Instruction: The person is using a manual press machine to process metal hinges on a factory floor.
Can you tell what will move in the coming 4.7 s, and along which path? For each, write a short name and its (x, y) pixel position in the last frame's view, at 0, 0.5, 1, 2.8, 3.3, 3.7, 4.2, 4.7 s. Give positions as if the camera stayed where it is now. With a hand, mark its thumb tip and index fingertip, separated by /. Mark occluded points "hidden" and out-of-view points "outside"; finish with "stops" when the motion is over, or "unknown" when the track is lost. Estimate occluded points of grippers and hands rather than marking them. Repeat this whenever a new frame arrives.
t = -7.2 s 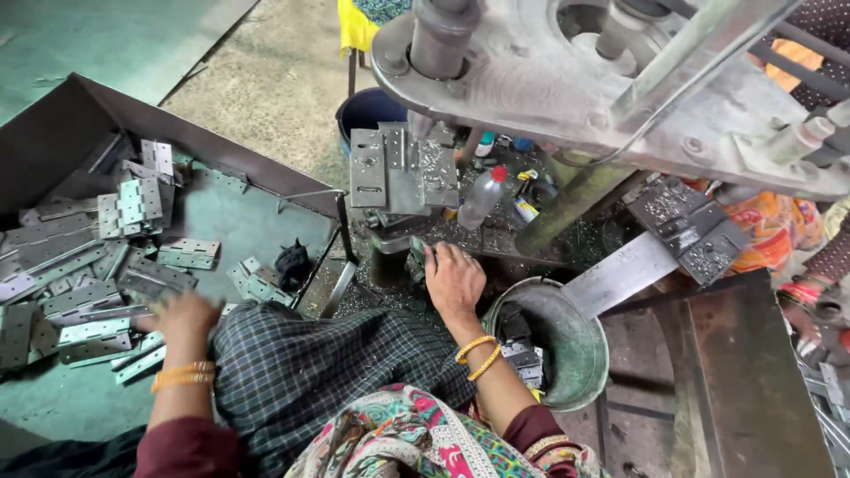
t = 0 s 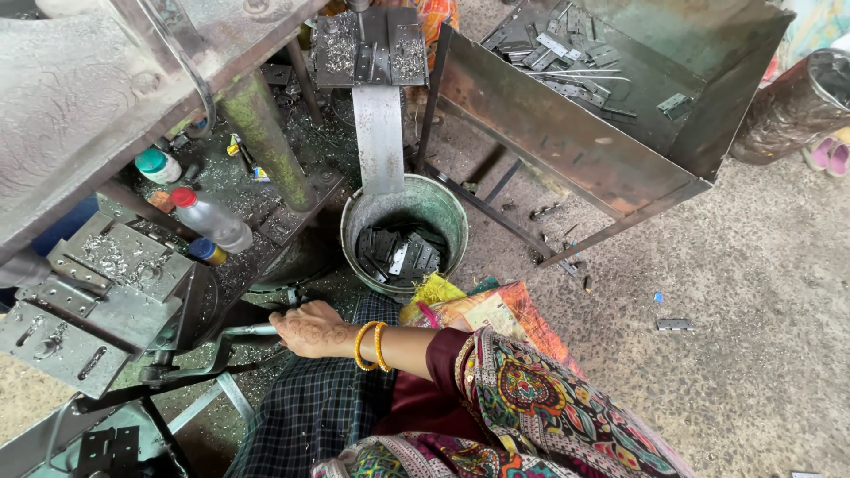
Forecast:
metal press lever handle: (255, 329) (255, 329) (251, 337) (255, 328) (257, 326) (252, 327) (231, 332) (202, 349)
steel hinge: hidden hidden (104, 470) hidden hidden hidden (85, 462) (108, 336)
right hand: (285, 339)/(284, 325) (287, 338)/(286, 327) (284, 347)/(284, 328) (286, 340)/(287, 322) (288, 338)/(288, 322) (282, 332)/(282, 321) (257, 338)/(258, 325) (201, 347)/(210, 330)

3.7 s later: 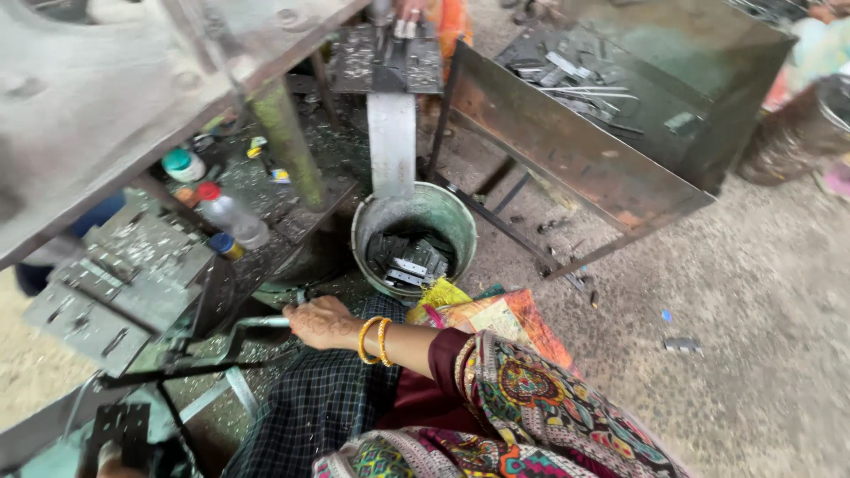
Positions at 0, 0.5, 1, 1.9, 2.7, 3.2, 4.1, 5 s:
metal press lever handle: (268, 321) (248, 325) (220, 338) (262, 337) (268, 341) (267, 339) (228, 333) (262, 337)
steel hinge: hidden (98, 444) (128, 325) (74, 317) (73, 305) (75, 293) (116, 324) (102, 321)
right hand: (296, 328)/(296, 318) (273, 332)/(273, 320) (220, 336)/(229, 320) (272, 346)/(286, 326) (279, 351)/(288, 332) (280, 352)/(293, 334) (241, 337)/(242, 318) (278, 344)/(284, 329)

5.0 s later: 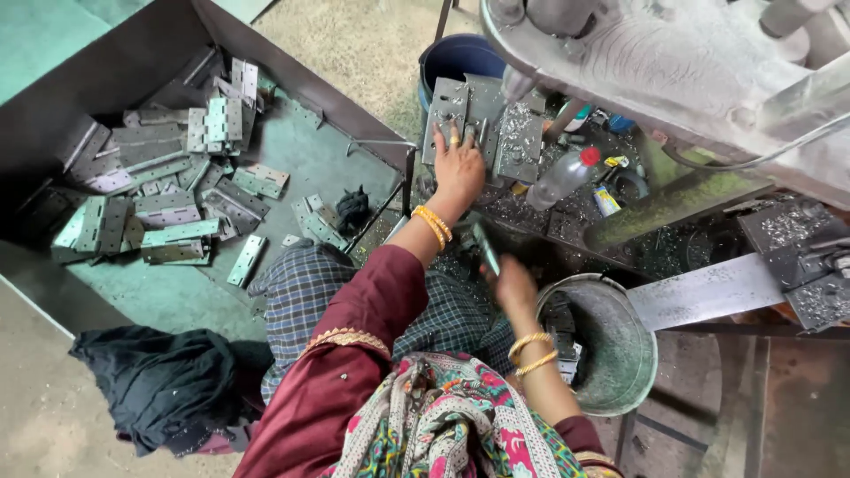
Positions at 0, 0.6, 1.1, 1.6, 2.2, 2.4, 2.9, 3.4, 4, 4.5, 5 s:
metal press lever handle: (486, 250) (488, 256) (485, 242) (494, 253) (505, 223) (504, 220) stops
steel hinge: (477, 135) (487, 134) (479, 117) (482, 119) (492, 99) stops
left hand: (475, 161)/(469, 151) (479, 165)/(469, 150) (476, 143)/(471, 133) (482, 150)/(480, 130) (448, 144)/(441, 101) (449, 143)/(440, 110) (454, 153)/(445, 123) (451, 155)/(442, 131) (455, 157)/(441, 130) (455, 157)/(442, 139) (450, 157)/(440, 138)
right hand: (487, 266)/(497, 265) (481, 269)/(497, 271) (487, 264)/(498, 267) (495, 275)/(504, 277) (510, 219)/(529, 215) (521, 213)/(539, 216) (525, 210)/(536, 212) stops

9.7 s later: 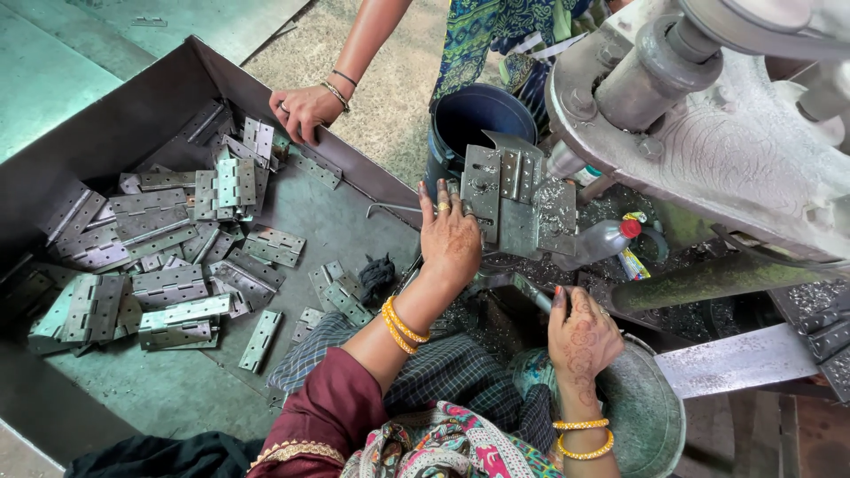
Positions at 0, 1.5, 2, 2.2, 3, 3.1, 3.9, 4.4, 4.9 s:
metal press lever handle: (535, 296) (538, 295) (532, 293) (532, 293) (524, 303) (522, 294) (513, 305) (503, 308) (519, 319)
left hand: (472, 233)/(459, 213) (472, 236)/(456, 214) (465, 236)/(451, 218) (458, 238)/(446, 218) (461, 245)/(441, 225) (460, 250)/(443, 231) (496, 207)/(495, 191) (496, 208)/(487, 197) (464, 206)/(462, 180)
right hand: (559, 291)/(570, 292) (556, 291)/(568, 291) (548, 295)/(562, 291) (544, 298)/(559, 291) (522, 321)/(541, 315) (520, 310)/(539, 306) (520, 323)/(530, 310) (506, 332)/(520, 329) (516, 335)/(530, 327)

